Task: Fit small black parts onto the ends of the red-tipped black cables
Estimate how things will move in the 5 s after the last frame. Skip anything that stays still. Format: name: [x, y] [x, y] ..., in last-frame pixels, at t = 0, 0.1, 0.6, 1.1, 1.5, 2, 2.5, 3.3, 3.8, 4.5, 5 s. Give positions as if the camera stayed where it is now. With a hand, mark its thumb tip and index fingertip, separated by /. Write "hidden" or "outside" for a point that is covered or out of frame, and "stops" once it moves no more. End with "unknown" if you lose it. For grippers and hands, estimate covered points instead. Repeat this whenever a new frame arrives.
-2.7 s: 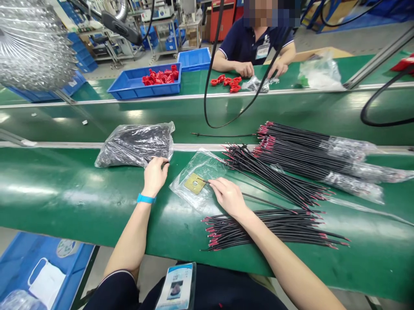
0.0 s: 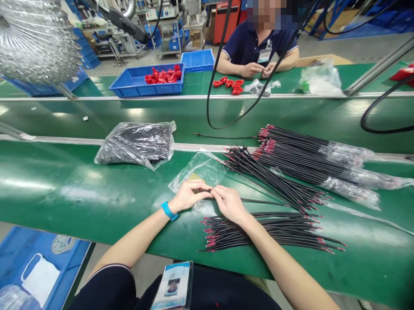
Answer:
red-tipped black cable: [245, 201] [244, 200] [248, 199] [247, 198] [267, 189] [263, 196] [261, 191] [259, 196] stops
left hand: [213, 195]/[213, 191] [212, 195]/[212, 189] [209, 194]/[210, 176] [200, 182]/[200, 167] [156, 161]/[156, 158] [158, 162]/[156, 158] [160, 162]/[157, 158] [160, 162]/[158, 159] [160, 162]/[158, 159] [167, 161]/[167, 160] [168, 161]/[168, 162]
right hand: [212, 191]/[212, 199] [212, 191]/[211, 198] [213, 191]/[210, 189] [215, 189]/[213, 186] [237, 177]/[236, 177] [223, 197]/[224, 197] [229, 176]/[227, 175] [225, 180]/[222, 178] stops

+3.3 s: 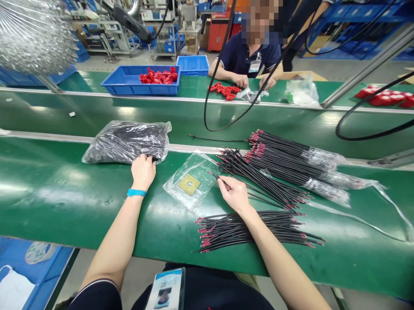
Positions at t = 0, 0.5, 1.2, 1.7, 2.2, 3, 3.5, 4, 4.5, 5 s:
small black plastic part: [154, 159] [154, 160] [160, 163] stops
left hand: [154, 162]/[152, 159] [155, 162]/[152, 159] [162, 161]/[162, 160] stops
right hand: [219, 181]/[217, 179] [220, 179]/[217, 177] [220, 179]/[217, 177] [220, 179]/[217, 177] [221, 178]/[219, 177] [223, 177]/[221, 175] [226, 169]/[224, 168] [227, 173]/[224, 170] [225, 176]/[221, 175] [223, 176]/[221, 175]

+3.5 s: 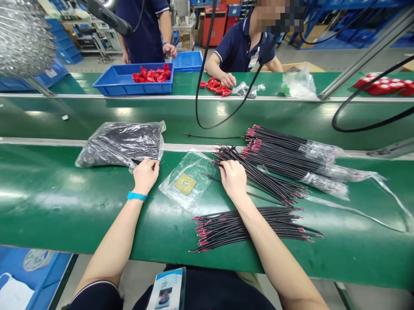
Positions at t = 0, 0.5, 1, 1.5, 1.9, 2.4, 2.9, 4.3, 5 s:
right hand: [221, 167]/[220, 165] [223, 171]/[219, 168] [220, 174]/[217, 173] [219, 174]/[216, 173] [227, 168]/[225, 166] [232, 163]/[229, 159] [226, 172]/[223, 169] [231, 166]/[230, 167] [236, 164]/[233, 163]

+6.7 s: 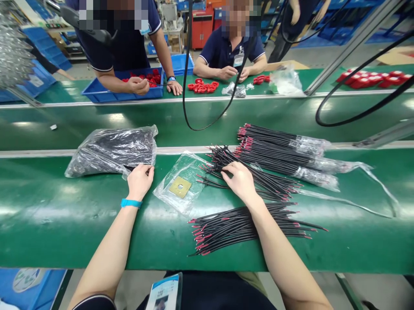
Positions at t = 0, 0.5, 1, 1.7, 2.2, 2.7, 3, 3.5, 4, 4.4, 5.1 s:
right hand: [223, 171]/[223, 170] [225, 166]/[223, 163] [221, 155]/[220, 157] [225, 159]/[223, 159] [219, 168]/[216, 168] [218, 170]/[216, 173] [218, 152]/[218, 151] [218, 154]/[220, 154] [222, 159]/[221, 160] [221, 164]/[221, 167] [229, 165]/[229, 162]

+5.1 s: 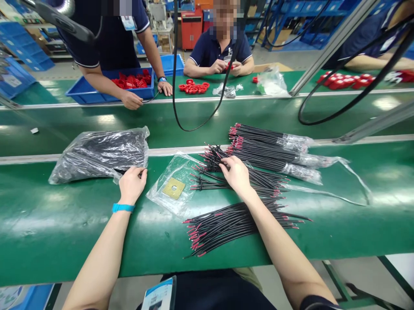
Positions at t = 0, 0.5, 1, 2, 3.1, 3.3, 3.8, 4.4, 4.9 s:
right hand: [222, 164]/[221, 161] [227, 162]/[226, 161] [223, 164]/[222, 165] [215, 171]/[214, 169] [213, 171]/[213, 170] [212, 169]/[212, 171] [216, 166]/[215, 166] stops

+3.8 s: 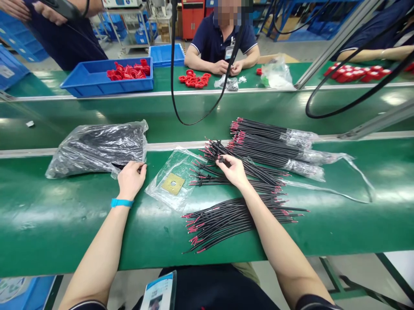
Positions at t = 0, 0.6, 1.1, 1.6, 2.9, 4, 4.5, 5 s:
right hand: [216, 161]/[216, 161] [215, 163]/[216, 163] [215, 163]/[215, 164] [216, 165]/[217, 168] [225, 165]/[222, 161] [218, 163]/[218, 166] [218, 164]/[224, 170] [217, 164]/[222, 170]

